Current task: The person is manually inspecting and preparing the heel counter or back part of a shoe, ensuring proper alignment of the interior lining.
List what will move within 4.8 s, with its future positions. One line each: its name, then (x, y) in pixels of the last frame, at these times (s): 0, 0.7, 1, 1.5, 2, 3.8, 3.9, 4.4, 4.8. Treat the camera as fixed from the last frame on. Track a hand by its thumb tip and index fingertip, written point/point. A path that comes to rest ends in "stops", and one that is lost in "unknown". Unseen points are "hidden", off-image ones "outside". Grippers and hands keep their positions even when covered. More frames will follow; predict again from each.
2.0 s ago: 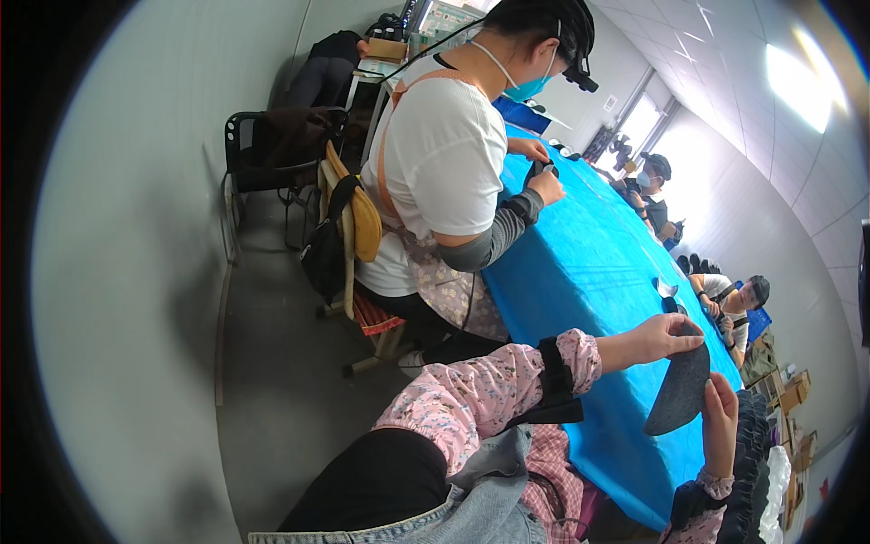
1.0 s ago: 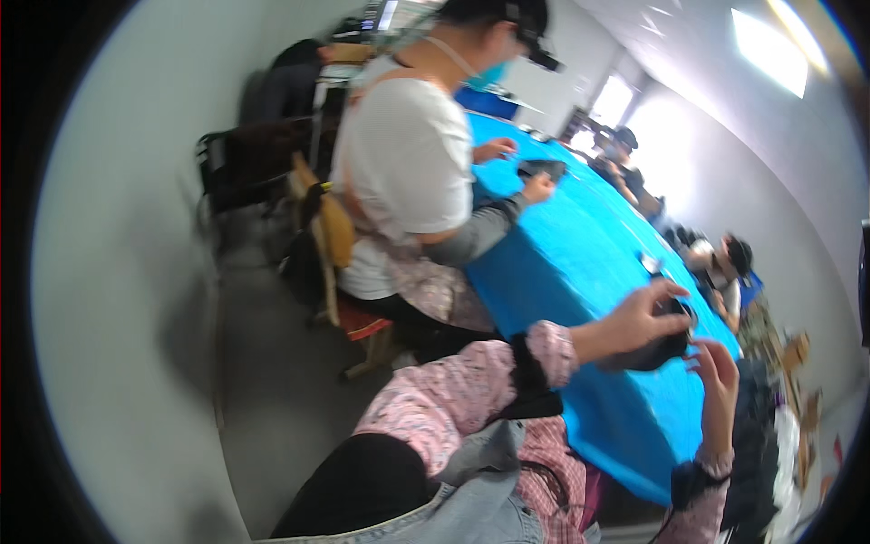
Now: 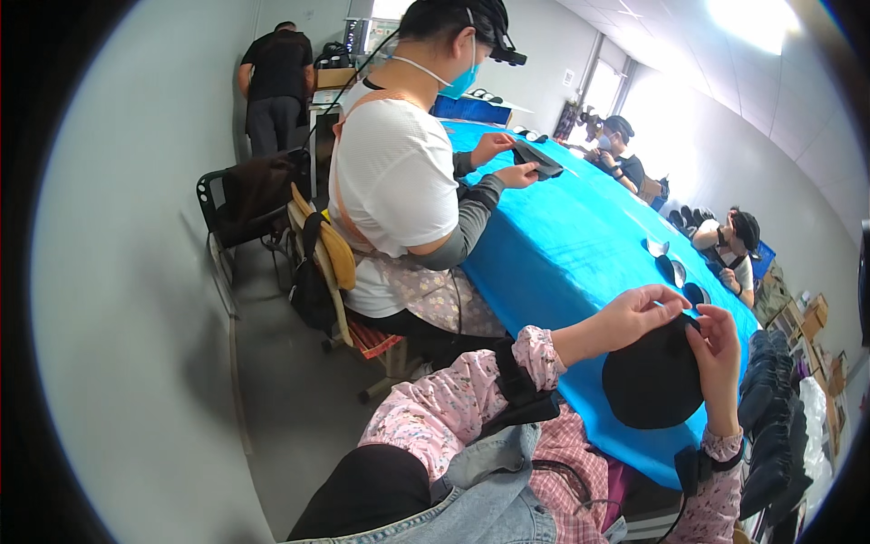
gray and black fabric lining piece: (652, 378) (660, 369) (657, 371) (683, 381) (700, 373) (714, 343) (717, 342) (719, 331) (720, 330)
left hand: (679, 318)/(685, 299) (675, 341)/(680, 315) (677, 325)/(675, 308) (679, 337)/(685, 333) (710, 331)/(710, 328) (704, 335)/(705, 304) (712, 334)/(706, 298) (715, 335)/(713, 289) (711, 331)/(708, 289)
right hand: (689, 327)/(698, 308) (689, 328)/(692, 309) (666, 351)/(676, 331) (686, 359)/(688, 358) (717, 352)/(707, 350) (716, 332)/(726, 331) (720, 333)/(731, 333) (726, 327)/(735, 330) (732, 335)/(739, 311)

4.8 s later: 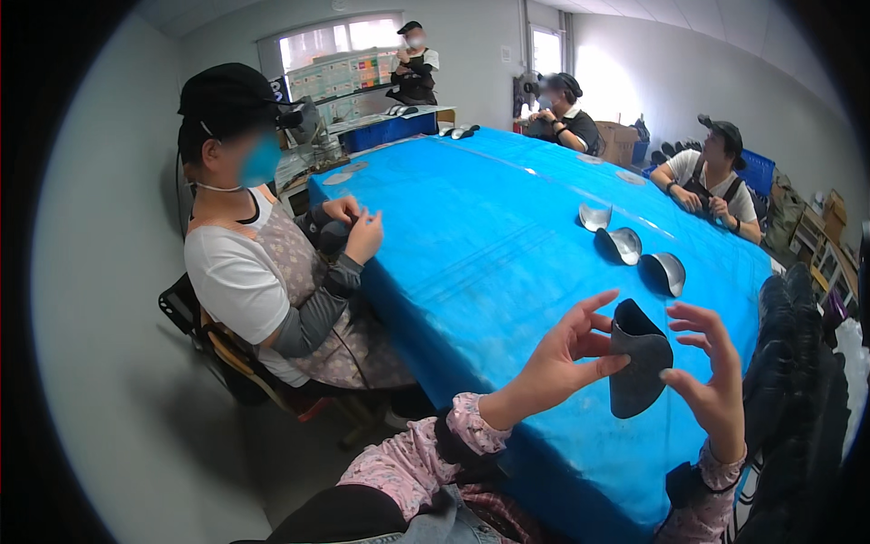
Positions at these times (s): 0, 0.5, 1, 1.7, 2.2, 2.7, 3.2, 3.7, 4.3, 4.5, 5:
gray and black fabric lining piece: (638, 360) (625, 356) (631, 371) (801, 356) (797, 354) (788, 351) (790, 357) (792, 356) (789, 360) stops
curved black heel counter with silvery interior: (618, 245) (618, 245) (618, 245) (618, 245) (621, 247) (585, 309) (569, 315) (571, 316) (581, 320) (588, 324) (589, 337)
left hand: (622, 365)/(616, 290) (614, 353)/(606, 288) (616, 368)/(615, 299) (611, 274)/(598, 268) (621, 248)/(609, 248) (558, 302)/(560, 303) (563, 359)/(538, 284) (556, 354)/(545, 280) (561, 353)/(580, 286) (570, 352)/(590, 296) (588, 325)/(591, 309)
right hand: (656, 371)/(676, 319) (642, 352)/(654, 342) (651, 364)/(665, 360) (820, 356)/(826, 364) (813, 352)/(819, 365) (809, 348)/(812, 359) (811, 356)/(815, 366) stops

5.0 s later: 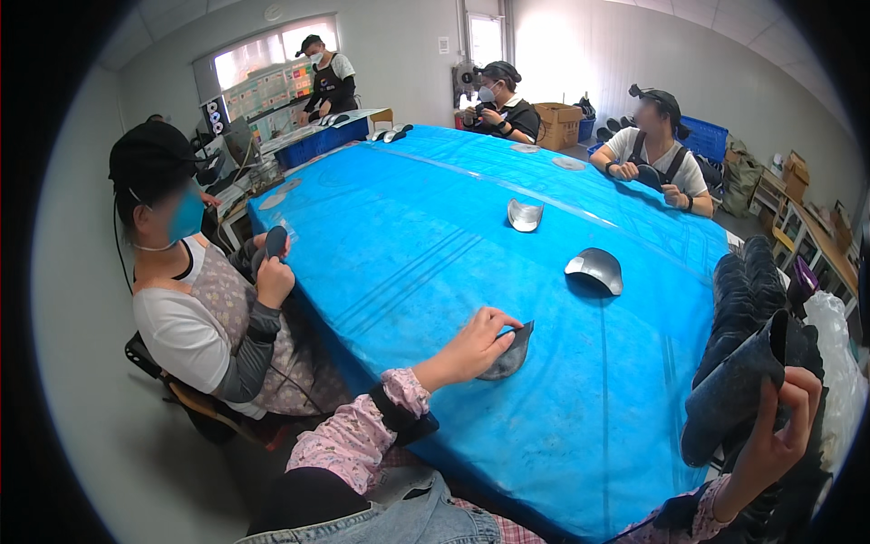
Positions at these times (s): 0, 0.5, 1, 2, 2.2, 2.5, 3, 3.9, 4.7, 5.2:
gray and black fabric lining piece: (734, 384) (748, 373) (758, 373) (661, 392) (628, 408) (609, 404) (634, 383) (689, 336) (701, 350) (702, 353)
curved black heel counter with silvery interior: (508, 354) (505, 358) (511, 359) (508, 332) (502, 337) (487, 330) (511, 340) (679, 394) (697, 409) (698, 413)
left hand: (511, 338)/(516, 319) (523, 333)/(518, 328) (528, 360)/(526, 339) (485, 279)/(524, 299) (474, 285)/(543, 304) (457, 281)/(529, 289) (483, 291)/(550, 304) (660, 438)/(643, 293) (678, 453)/(664, 303) (677, 458)/(663, 305)
right hand: (767, 376)/(772, 387) (774, 374)/(780, 384) (782, 378)/(787, 386) (683, 390)/(695, 393) (652, 404)/(661, 405) (630, 403)/(642, 403) (649, 382)/(669, 382) (685, 348)/(683, 350) (691, 359)/(680, 366) (690, 362)/(679, 362)

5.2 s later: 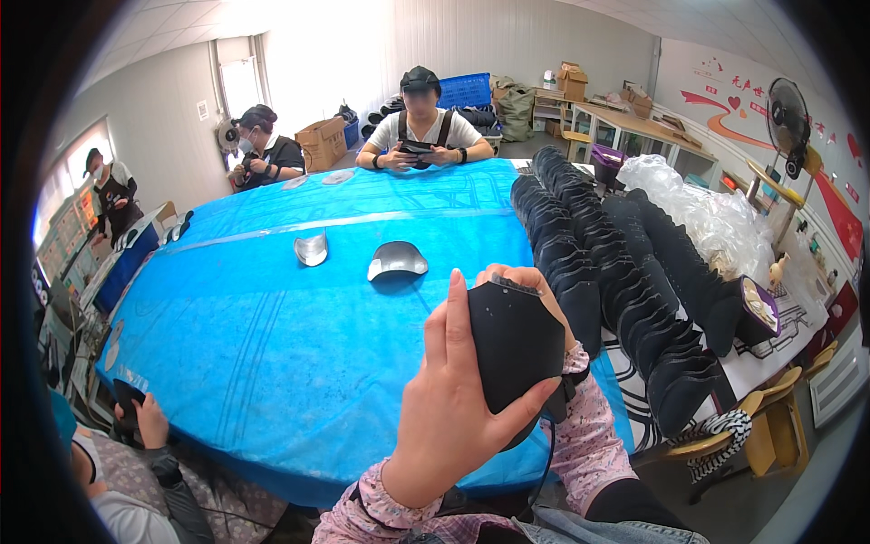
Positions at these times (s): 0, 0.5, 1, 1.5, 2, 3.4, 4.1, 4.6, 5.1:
gray and black fabric lining piece: (517, 284) (556, 279) (577, 282) (577, 281) (573, 281) (573, 280) (569, 282) (565, 281) (560, 281)
curved black heel counter with silvery interior: (517, 351) (550, 342) (569, 344) (569, 343) (565, 343) (565, 344) (563, 345) stops
left hand: (550, 382)/(444, 272) (582, 385)/(480, 261) (598, 385)/(502, 261) (597, 384)/(501, 258) (596, 384)/(497, 258) (598, 389)/(497, 261) (595, 387)/(495, 259) (593, 386)/(493, 260) (590, 387)/(487, 260)
right hand: (510, 299)/(501, 303) (533, 299)/(521, 277) (563, 306)/(545, 276) (557, 301)/(537, 280) (547, 303)/(539, 300) (547, 297)/(541, 295) (540, 304)/(538, 306) (521, 296)/(522, 298) (546, 311)/(543, 312)

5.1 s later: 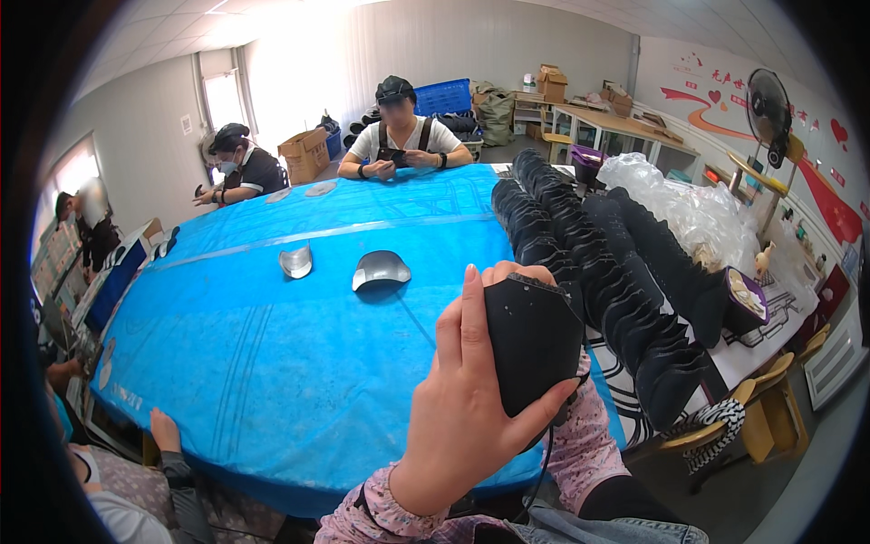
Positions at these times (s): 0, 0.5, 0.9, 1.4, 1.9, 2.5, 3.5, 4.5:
gray and black fabric lining piece: (533, 282) (536, 278) (478, 366) (376, 434) (373, 436) (377, 439) (373, 358) (389, 362)
curved black heel counter with silvery interior: (531, 344) (535, 339) (455, 405) (396, 449) (387, 451) (396, 453) (374, 400) (371, 404)
left hand: (568, 384)/(458, 265) (570, 381)/(461, 262) (497, 421)/(396, 322) (399, 461)/(348, 428) (335, 431)/(335, 413) (356, 424)/(360, 423) (368, 388)/(394, 381) (379, 386)/(405, 378)
right hand: (520, 312)/(519, 313) (521, 307)/(518, 309) (474, 366)/(480, 349) (385, 426)/(390, 418) (367, 425)/(370, 415) (366, 429)/(368, 416) (392, 363)/(374, 347) (397, 406)/(396, 369)

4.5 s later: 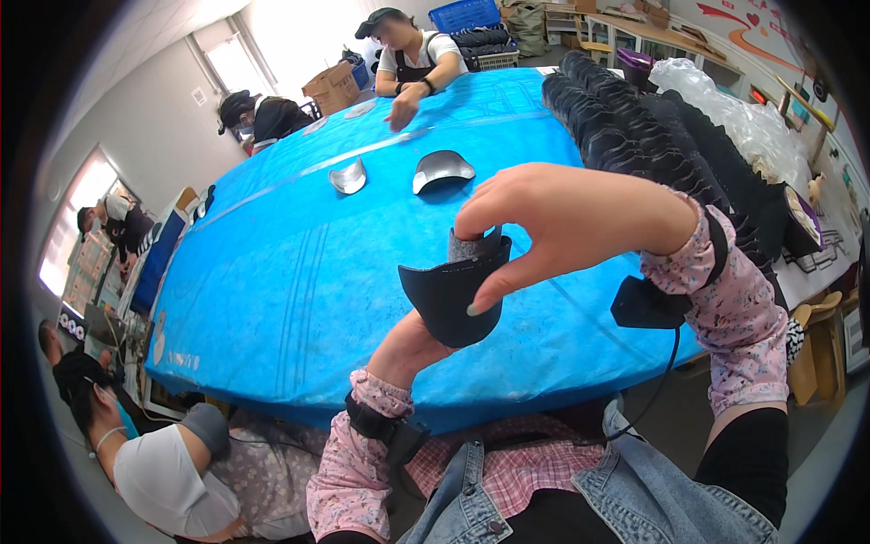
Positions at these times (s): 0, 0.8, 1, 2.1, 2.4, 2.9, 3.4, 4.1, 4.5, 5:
gray and black fabric lining piece: (470, 249) (466, 255) (474, 305) (486, 333) (489, 351) (482, 334) (478, 319) (479, 348) (481, 352) (487, 336)
curved black heel counter with silvery interior: (453, 299) (445, 305) (481, 330) (489, 368) (487, 382) (485, 369) (481, 364) (483, 393) (485, 414) (489, 401)
left hand: (456, 282)/(483, 273) (445, 287)/(465, 276) (436, 311)/(451, 304) (452, 347)/(442, 320) (456, 352)/(446, 338) (461, 336)/(450, 311) (452, 313)/(435, 304) (429, 329)/(443, 308) (431, 328)/(431, 316) (447, 316)/(433, 283)
right hand: (491, 289)/(485, 248) (488, 291)/(490, 264) (525, 315)/(524, 306) (530, 333)/(522, 297) (520, 345)/(517, 320) (509, 318)/(517, 304) (510, 310)/(518, 292) (524, 306)/(500, 290) (520, 319)/(510, 304) (507, 316)/(503, 295)

